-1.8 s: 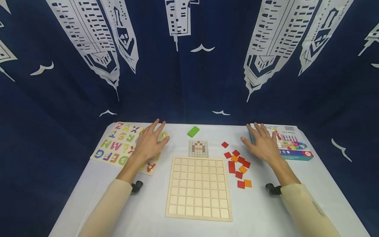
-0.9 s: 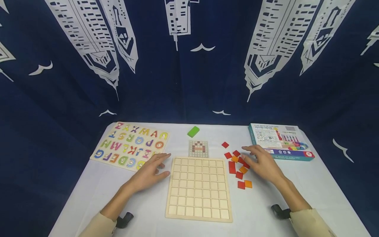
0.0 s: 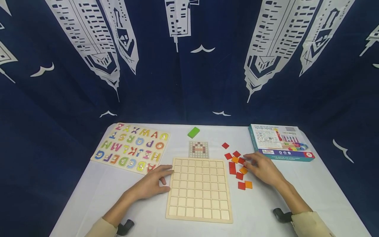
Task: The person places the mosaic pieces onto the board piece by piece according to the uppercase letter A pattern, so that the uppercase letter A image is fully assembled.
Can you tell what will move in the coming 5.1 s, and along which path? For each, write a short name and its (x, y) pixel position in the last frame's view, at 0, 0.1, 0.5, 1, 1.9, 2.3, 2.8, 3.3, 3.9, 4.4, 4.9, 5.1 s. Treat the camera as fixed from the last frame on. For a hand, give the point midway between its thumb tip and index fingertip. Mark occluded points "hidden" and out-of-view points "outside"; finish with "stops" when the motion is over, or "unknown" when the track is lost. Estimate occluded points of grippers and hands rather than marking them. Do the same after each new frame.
red square mosaic tile: (247, 164) (247, 164) (247, 164) (247, 164) (247, 164) (247, 164) (247, 164) (247, 165) (245, 165) (239, 164) (232, 163) (227, 163)
right hand: (248, 161) (248, 162) (249, 164) (249, 165) (249, 166) (249, 165) (249, 166) (249, 166) (248, 165) (242, 162) (234, 162) (230, 162)

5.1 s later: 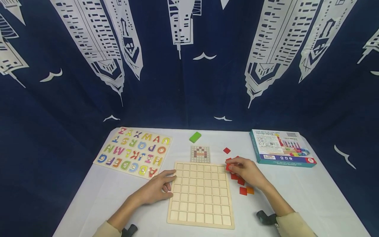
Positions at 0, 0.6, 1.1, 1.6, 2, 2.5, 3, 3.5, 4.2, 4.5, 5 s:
red square mosaic tile: (229, 167) (215, 170) (206, 171) (205, 168) (203, 167) stops
right hand: (231, 166) (218, 170) (210, 169) (208, 166) stops

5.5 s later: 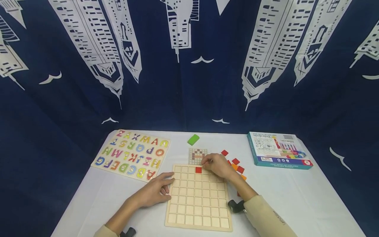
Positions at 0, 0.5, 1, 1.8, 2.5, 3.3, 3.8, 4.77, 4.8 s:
red square mosaic tile: (224, 153) (224, 153) (224, 153) (225, 153) (225, 153) (225, 152) (225, 152) (214, 155) (213, 156)
right hand: (206, 165) (220, 154) (229, 152) (228, 153) (228, 153) (228, 152) (229, 150) (218, 153) (217, 153)

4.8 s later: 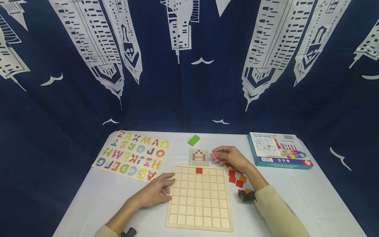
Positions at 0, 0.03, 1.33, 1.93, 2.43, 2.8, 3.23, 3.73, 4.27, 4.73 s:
red square mosaic tile: (214, 155) (214, 156) (195, 173) (193, 175) stops
right hand: (218, 153) (217, 154) (200, 171) (197, 174) stops

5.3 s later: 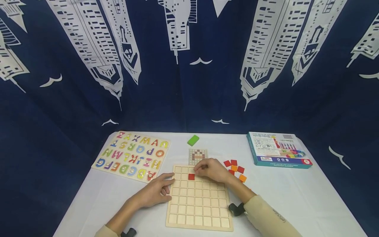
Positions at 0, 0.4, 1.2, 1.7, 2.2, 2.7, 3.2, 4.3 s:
right hand: (199, 172) (210, 169) (228, 163) (231, 163) (230, 163) (230, 163) (230, 162) (223, 163)

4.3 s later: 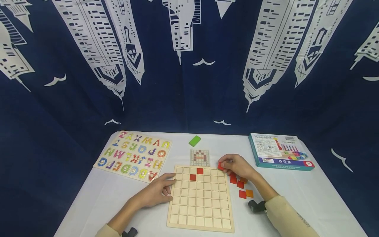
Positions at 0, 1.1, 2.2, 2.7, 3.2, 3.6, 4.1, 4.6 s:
red square mosaic tile: (221, 167) (207, 176) stops
right hand: (224, 164) (211, 174) (212, 175) (212, 175) (212, 175) (212, 175) (214, 173) (231, 168)

